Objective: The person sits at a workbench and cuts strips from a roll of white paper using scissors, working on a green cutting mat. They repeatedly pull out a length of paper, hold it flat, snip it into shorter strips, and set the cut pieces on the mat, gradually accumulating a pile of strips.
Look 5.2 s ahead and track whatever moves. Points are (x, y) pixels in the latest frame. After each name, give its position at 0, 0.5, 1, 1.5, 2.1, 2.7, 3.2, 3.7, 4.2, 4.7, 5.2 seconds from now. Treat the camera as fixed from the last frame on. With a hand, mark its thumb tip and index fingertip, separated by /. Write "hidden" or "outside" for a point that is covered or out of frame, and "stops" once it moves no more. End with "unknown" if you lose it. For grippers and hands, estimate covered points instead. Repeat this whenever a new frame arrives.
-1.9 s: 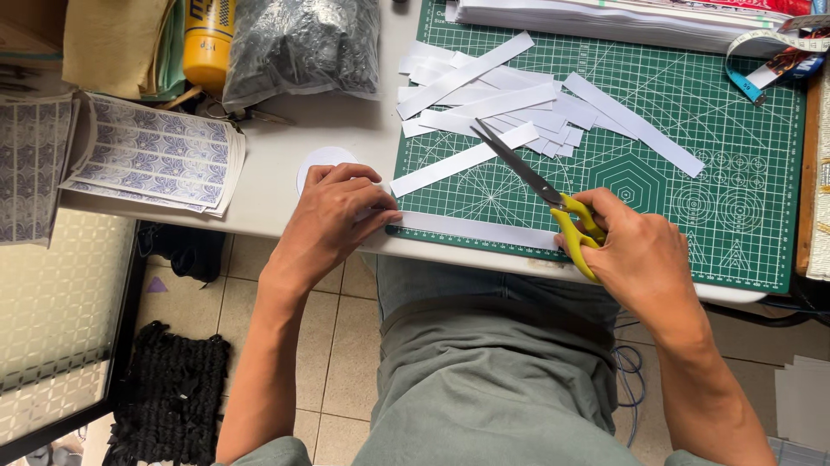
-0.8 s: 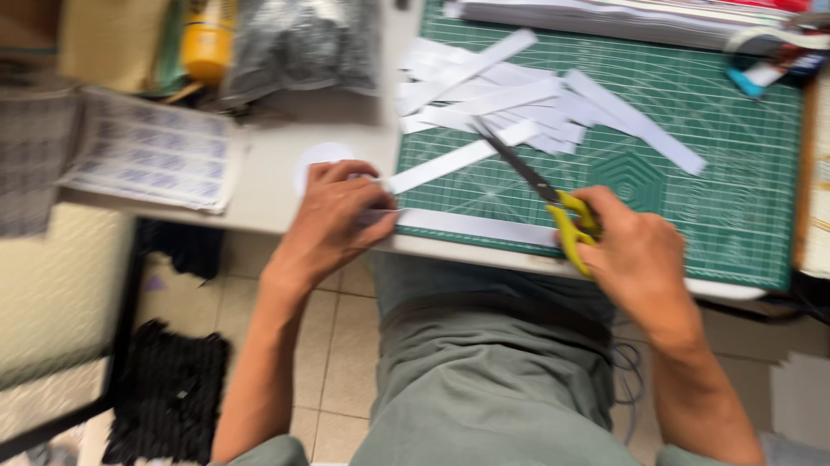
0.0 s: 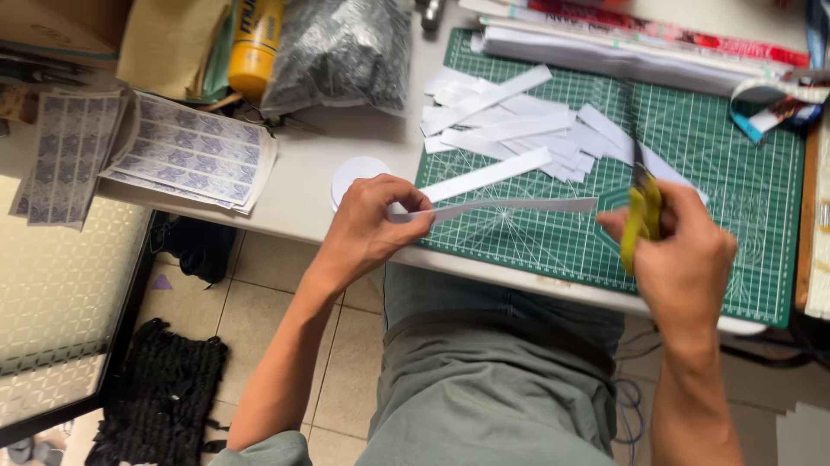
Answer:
yellow-handled scissors: (641, 188) (489, 288) (477, 274) (476, 271) (499, 263) (468, 221) (475, 222) (561, 207) (575, 213) (563, 225) (566, 226)
roll of white ribbon paper: (359, 181) (359, 181) (359, 181) (359, 181) (359, 181) (359, 181) (359, 181) (362, 192) (358, 184) (342, 190) (338, 189)
left hand: (430, 217)/(425, 210) (445, 207)/(441, 201) (446, 213)/(441, 206) (446, 211)/(441, 205) (441, 209)/(441, 203) (438, 239)/(456, 217) (436, 178)/(453, 154) (362, 195)/(344, 151) (402, 228)/(383, 219) (406, 227)/(400, 222) (406, 228)/(399, 221)
right hand: (607, 224)/(645, 197) (482, 329)/(469, 306) (457, 311)/(461, 289) (457, 308)/(465, 297) (475, 297)/(480, 291) (456, 253)/(469, 224) (464, 254)/(478, 227) (542, 249)/(559, 218) (560, 256)/(577, 224) (552, 261)/(573, 232) (559, 259)/(582, 227)

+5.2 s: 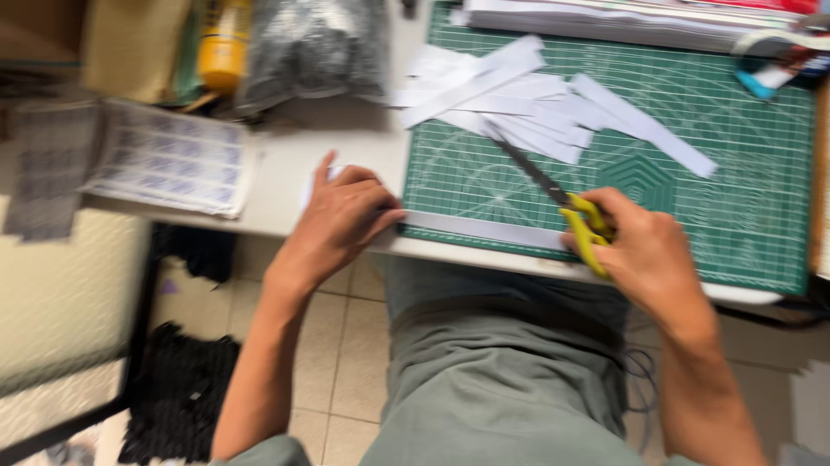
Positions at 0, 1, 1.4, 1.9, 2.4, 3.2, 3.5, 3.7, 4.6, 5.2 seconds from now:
yellow-handled scissors: (567, 203) (592, 248) (479, 267) (472, 259) (474, 255) (494, 258) (487, 156) (465, 156) (495, 148) (578, 176)
roll of white ribbon paper: (324, 185) (341, 190) (341, 190) (341, 190) (341, 190) (341, 190) (341, 190) (341, 190) (341, 190) (347, 185)
white paper strip: hidden hidden hidden hidden (488, 163) (477, 167) (456, 177) (448, 177) (523, 111) (523, 111)
left hand: (401, 218)/(393, 211) (429, 189)/(430, 188) (435, 201)/(434, 199) (440, 204)/(436, 202) (441, 203)/(439, 201) (436, 204)/(434, 205) (422, 220)/(419, 214) (417, 225)/(413, 218) (439, 208)/(434, 180) (352, 191)/(340, 147)
right hand: (560, 237)/(583, 203) (584, 267)/(554, 253) (475, 311)/(464, 289) (454, 302)/(460, 273) (456, 296)/(465, 280) (479, 290)/(484, 282) (505, 182)/(515, 144) (488, 170)/(489, 136) (482, 191)/(496, 149) (548, 220)/(559, 188)

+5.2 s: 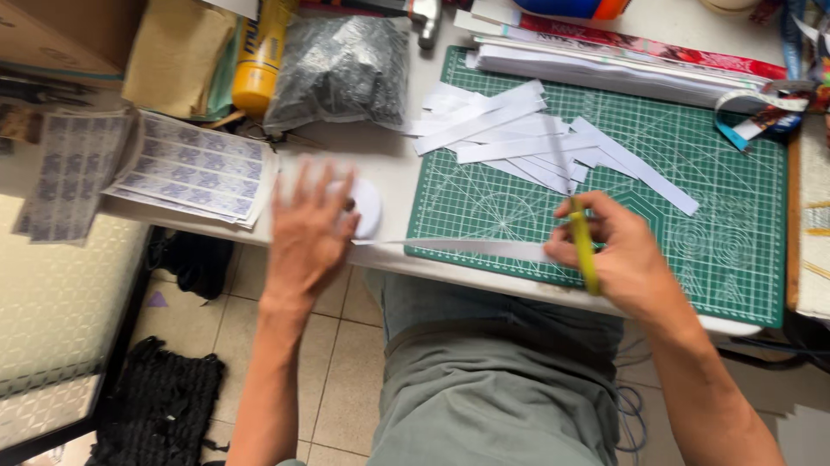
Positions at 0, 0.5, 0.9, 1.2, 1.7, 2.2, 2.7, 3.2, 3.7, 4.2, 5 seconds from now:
yellow-handled scissors: (575, 210) (567, 223) (550, 230) (552, 235) (557, 235) (556, 233) (501, 314) (464, 280) (462, 277) (464, 278) (541, 236)
roll of white ribbon paper: (355, 206) (350, 186) (346, 185) (347, 185) (350, 185) (350, 185) (362, 188) stops
left hand: (360, 212)/(351, 170) (416, 237)/(407, 225) (407, 240)/(396, 233) (414, 250)/(399, 237) (411, 240)/(400, 232) (413, 240)/(405, 235) (430, 207)/(427, 205) (434, 218)/(434, 216) (434, 222)/(435, 221) (432, 220)/(435, 220) (418, 214)/(417, 213)
right hand: (545, 249)/(556, 220) (555, 261)/(575, 232) (544, 265)/(562, 236) (546, 267)/(566, 239) (551, 264)/(572, 234) (549, 264)/(569, 232) (499, 350)/(483, 334) (446, 316)/(448, 298) (444, 314)/(448, 297) (447, 314)/(455, 308) (507, 276)/(520, 251)

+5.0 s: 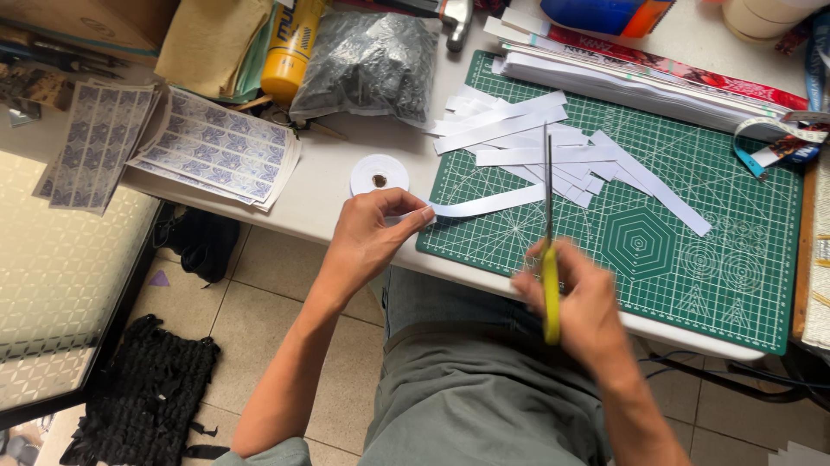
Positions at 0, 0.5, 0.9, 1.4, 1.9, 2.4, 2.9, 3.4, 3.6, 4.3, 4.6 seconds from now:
yellow-handled scissors: (550, 246) (490, 182) (490, 173) (480, 186) (548, 210) (562, 233) (555, 241) (560, 240) (560, 241) (555, 242) (552, 242)
roll of white ribbon paper: (379, 180) (379, 180) (379, 180) (379, 180) (356, 187) stops
white paper strip: (486, 203) (468, 199) (476, 192) (555, 145) stops
left hand: (431, 213)/(429, 212) (425, 222)/(421, 222) (416, 219)/(424, 206) (445, 226)/(439, 207) (404, 207)/(395, 184) (417, 239)/(401, 230) (419, 249)/(404, 234) (415, 241)/(408, 232) (421, 245)/(411, 232) (415, 243)/(410, 233) (411, 245)/(405, 233)
right hand: (513, 283)/(528, 259) (508, 207)/(515, 175) (517, 203)/(515, 170) (470, 230)/(487, 187) (538, 252)/(548, 220) (551, 268)/(569, 244) (546, 272)/(566, 249) (552, 274)/(572, 246) (554, 276)/(574, 248) (552, 273)/(572, 244) (548, 273)/(566, 248)

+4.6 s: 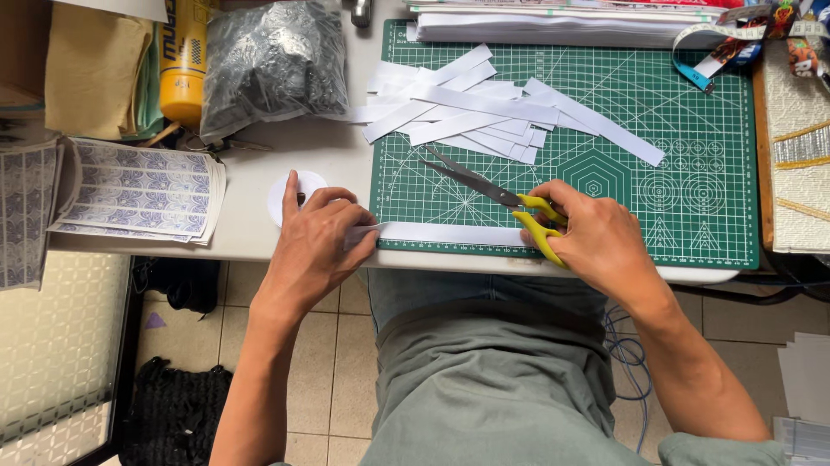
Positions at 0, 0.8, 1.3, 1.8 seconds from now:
yellow-handled scissors: (516, 202) (521, 198) (591, 194) (468, 257)
roll of white ribbon paper: (298, 197) (302, 196) (325, 184) (325, 184)
left hand: (376, 238)/(367, 227) (381, 234)/(374, 225) (411, 180)/(410, 176) (411, 198)/(408, 184)
right hand: (518, 234)/(532, 204) (523, 232)/(539, 200) (572, 200)/(552, 195) (462, 299)/(455, 279)

